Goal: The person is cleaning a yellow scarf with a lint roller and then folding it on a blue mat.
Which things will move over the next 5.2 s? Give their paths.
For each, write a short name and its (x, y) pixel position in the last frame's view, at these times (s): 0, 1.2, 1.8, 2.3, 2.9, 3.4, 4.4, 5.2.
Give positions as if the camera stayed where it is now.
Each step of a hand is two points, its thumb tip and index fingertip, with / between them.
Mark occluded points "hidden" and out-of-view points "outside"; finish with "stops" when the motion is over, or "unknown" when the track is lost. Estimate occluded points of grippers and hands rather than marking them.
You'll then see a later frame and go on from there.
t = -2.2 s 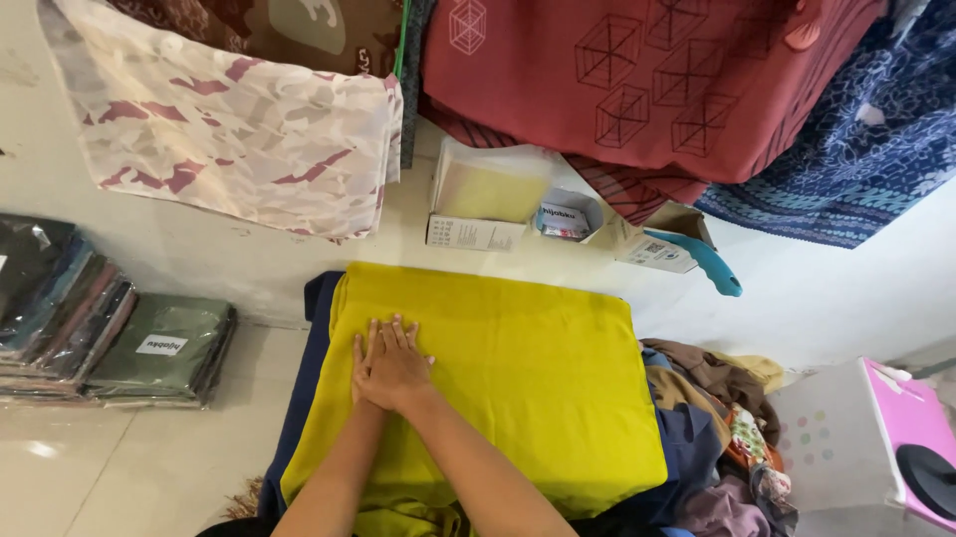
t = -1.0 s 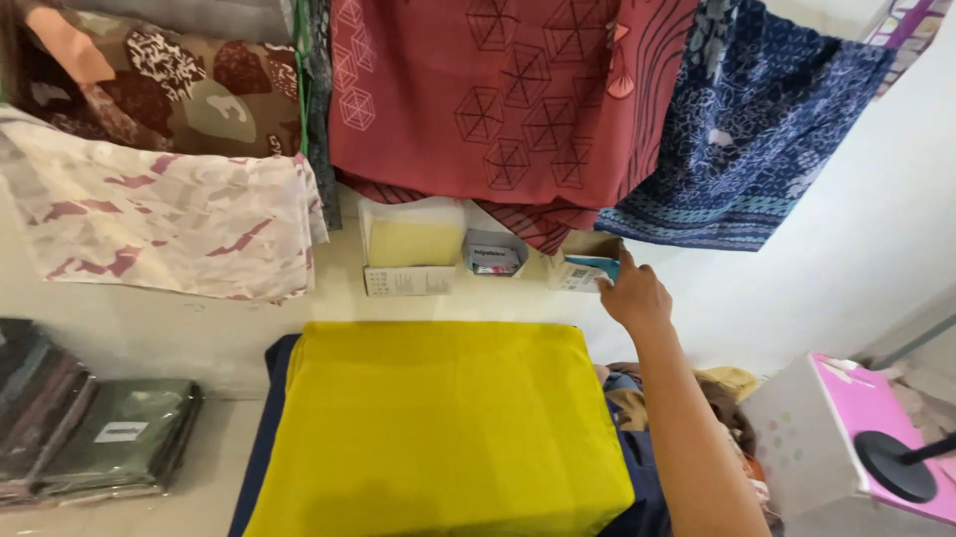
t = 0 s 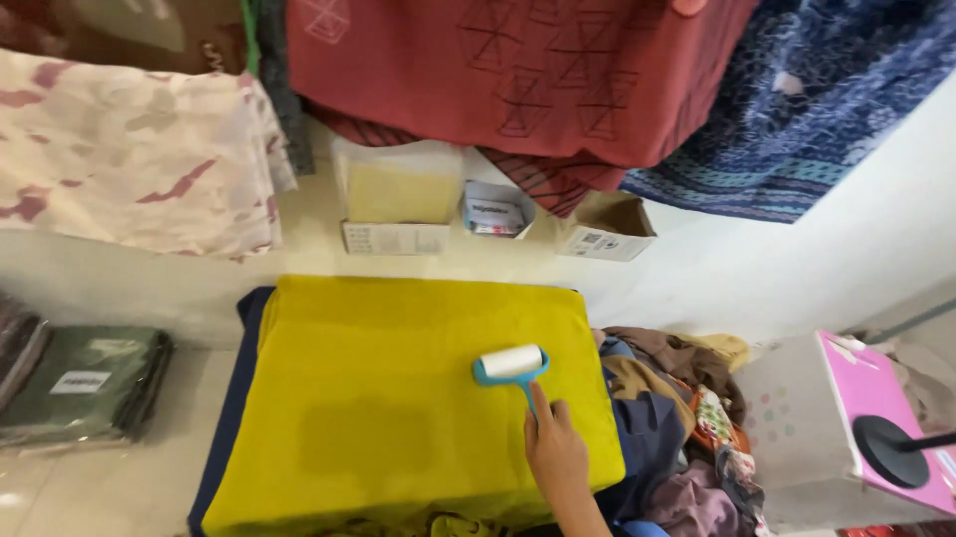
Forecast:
blue-handled lint roller: (521, 379) (409, 320) (433, 338) (440, 354) (480, 415) (394, 407) (529, 413) (516, 458)
left hand: (77, 474)/(52, 457) (353, 379)/(332, 350) (348, 371)/(327, 343) (347, 370)/(326, 344) (324, 390)/(316, 376) (310, 377)/(303, 347) (336, 373)/(320, 335) (339, 381)/(321, 342)
right hand: (528, 418)/(535, 385) (419, 352)/(410, 322) (446, 378)/(436, 347) (458, 392)/(444, 360) (511, 455)/(493, 418) (417, 421)/(397, 401) (544, 439)/(541, 409) (520, 491)/(521, 458)

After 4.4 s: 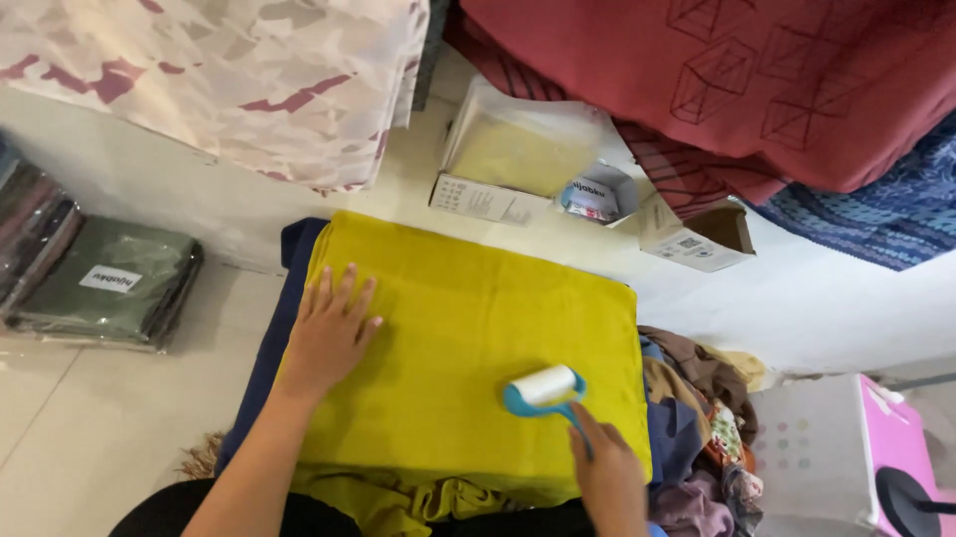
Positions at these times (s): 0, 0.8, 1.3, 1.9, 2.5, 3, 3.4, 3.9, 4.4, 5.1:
blue-handled lint roller: (556, 403) (533, 438) (581, 322) (599, 470) (629, 306) (655, 430) (602, 430) (355, 368) (599, 396) (758, 241)
left hand: (374, 321)/(365, 278) (376, 330)/(364, 285) (371, 337)/(358, 292) (363, 339)/(354, 291) (354, 341)/(345, 294) (360, 335)/(351, 290) (328, 348)/(323, 315) (310, 356)/(318, 318) (321, 353)/(327, 316) (316, 345)/(315, 308)
right hand: (575, 437)/(578, 406) (537, 480)/(545, 448) (578, 345)/(590, 328) (602, 508)/(612, 478) (631, 328)/(638, 313) (657, 465)/(667, 434) (627, 454)/(616, 424) (383, 371)/(365, 362) (625, 409)/(609, 395) (775, 287)/(782, 256)

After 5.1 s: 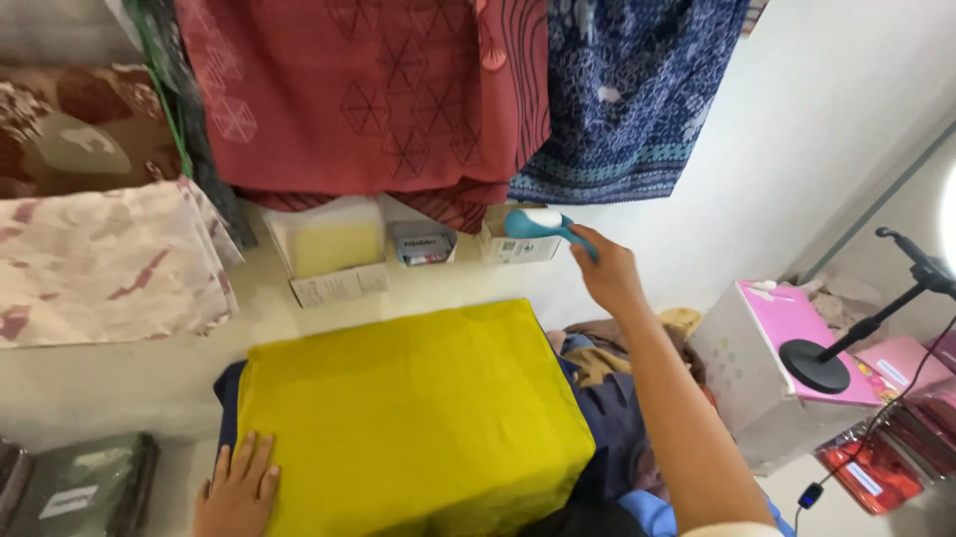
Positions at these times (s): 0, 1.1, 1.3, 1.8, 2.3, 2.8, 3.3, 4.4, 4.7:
yellow scarf: (411, 422) (411, 422) (411, 422) (411, 422) (414, 427) (430, 438) (412, 430) (412, 418) (412, 418)
left hand: (277, 468)/(268, 437) outside outside outside outside (181, 404)/(189, 400) (231, 356)/(229, 361) (351, 391)/(336, 365) (334, 406)/(321, 375)
right hand: (576, 253)/(571, 231) (590, 468)/(591, 466) (584, 458)/(584, 461) (586, 455)/(588, 453) (599, 462)/(599, 458) (617, 309)/(611, 305) (545, 303)/(547, 306) (447, 383)/(451, 351) (503, 367)/(506, 339)

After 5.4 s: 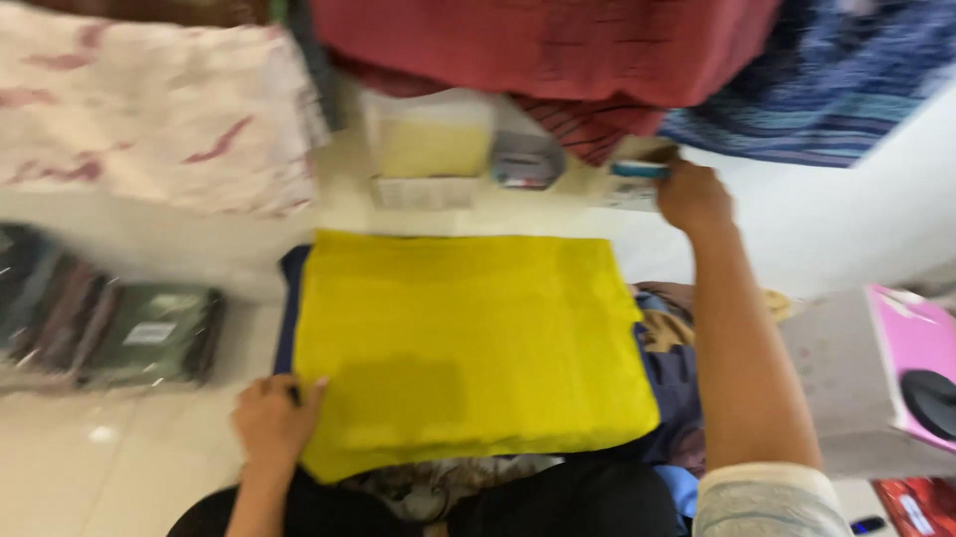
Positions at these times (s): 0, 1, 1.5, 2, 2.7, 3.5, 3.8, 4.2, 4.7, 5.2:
yellow scarf: (471, 348) (471, 348) (471, 348) (471, 348) (471, 348) (471, 348) (471, 348) (471, 348) (471, 348) (449, 367)
blue-handled lint roller: (645, 170) (403, 378) (651, 367) (411, 328) (639, 304) (547, 281) (630, 286) (681, 229) (648, 185) (660, 204)
left hand: (318, 386)/(291, 388) (317, 375)/(320, 344) (319, 371)/(318, 343) (352, 316)/(349, 293) (352, 320)/(346, 297) (367, 310)/(356, 283) (368, 308)/(356, 284) (366, 314)/(352, 281) (297, 315)/(288, 292) (277, 413)/(258, 413)
right hand: (665, 183)/(672, 171) (430, 374)/(406, 370) (673, 375)/(648, 358) (447, 321)/(413, 315) (655, 309)/(635, 295) (571, 278)/(549, 272) (654, 289)/(629, 276) (702, 253)/(698, 224) (668, 195)/(677, 179) (645, 386)/(653, 385)

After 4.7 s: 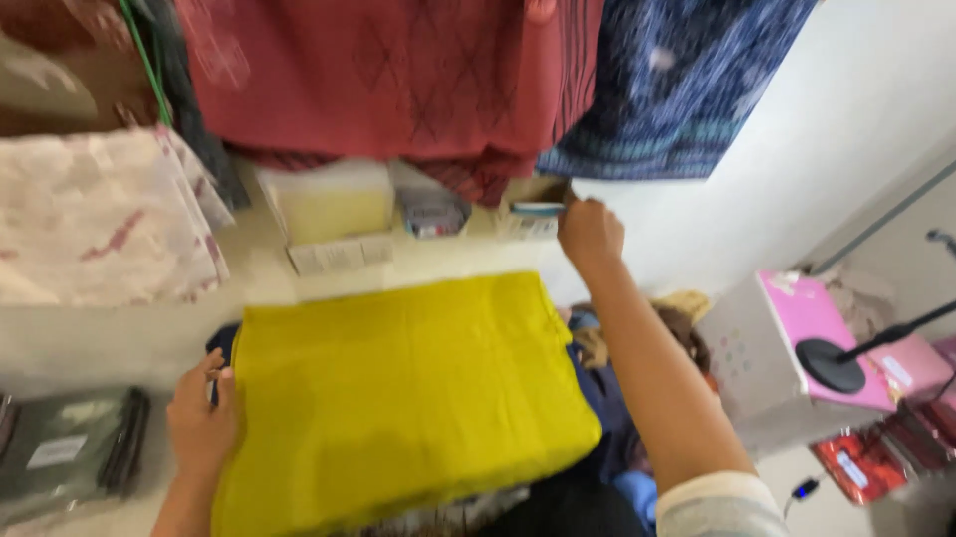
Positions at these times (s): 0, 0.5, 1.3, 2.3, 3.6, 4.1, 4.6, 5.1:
blue-handled lint roller: (547, 209) (553, 224) (553, 224) (553, 224) (553, 224) (599, 252) (345, 440) (569, 390)
left hand: (227, 380)/(216, 358) (216, 489)/(195, 494) (212, 448)/(190, 446) (337, 481)/(332, 470) (297, 446)/(286, 418) (284, 455)/(276, 422) stops
right hand: (566, 215)/(571, 201) (583, 392)/(591, 390) (583, 362)/(592, 353) (557, 393)/(558, 372) (571, 225)/(589, 210) (609, 307)/(616, 287) (394, 418)/(357, 426) (621, 393)/(578, 375)

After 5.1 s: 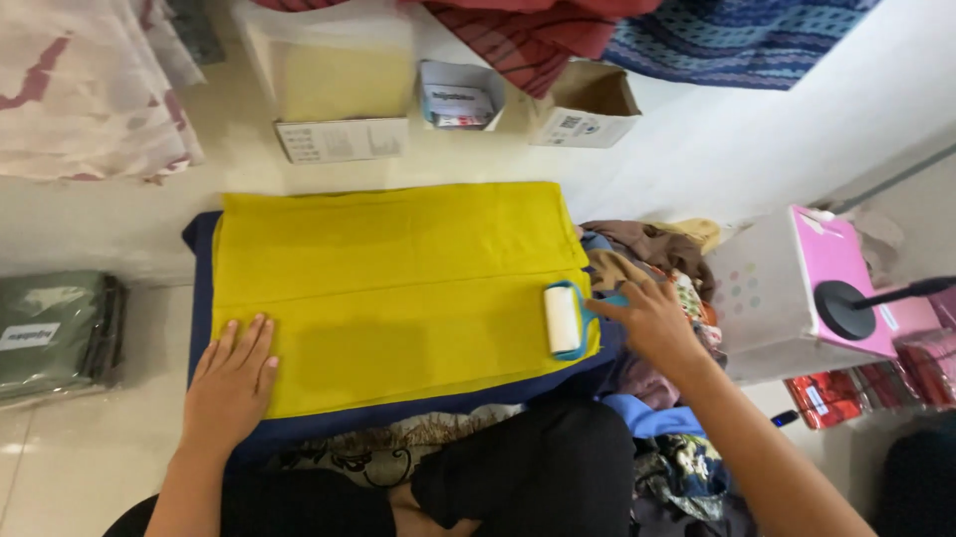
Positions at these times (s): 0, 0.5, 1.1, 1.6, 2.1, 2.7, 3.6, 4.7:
yellow scarf: (400, 294) (400, 294) (400, 294) (400, 294) (418, 294) (419, 294) (414, 265) (427, 313)
blue-handled lint roller: (580, 315) (671, 174) (609, 121) stops
left hand: (273, 363)/(265, 322) (274, 362)/(265, 321) (266, 367)/(252, 329) (214, 436)/(233, 423) (199, 386)/(195, 385) (169, 331)/(162, 324) (224, 268)/(211, 265) (164, 353)/(165, 356)
right hand: (632, 322)/(590, 300) (692, 227)/(699, 185) (671, 172)/(690, 144) (605, 382)/(594, 353) (594, 365)/(592, 353) (608, 288)/(608, 282) (543, 230)/(543, 226) (621, 297)/(620, 285)

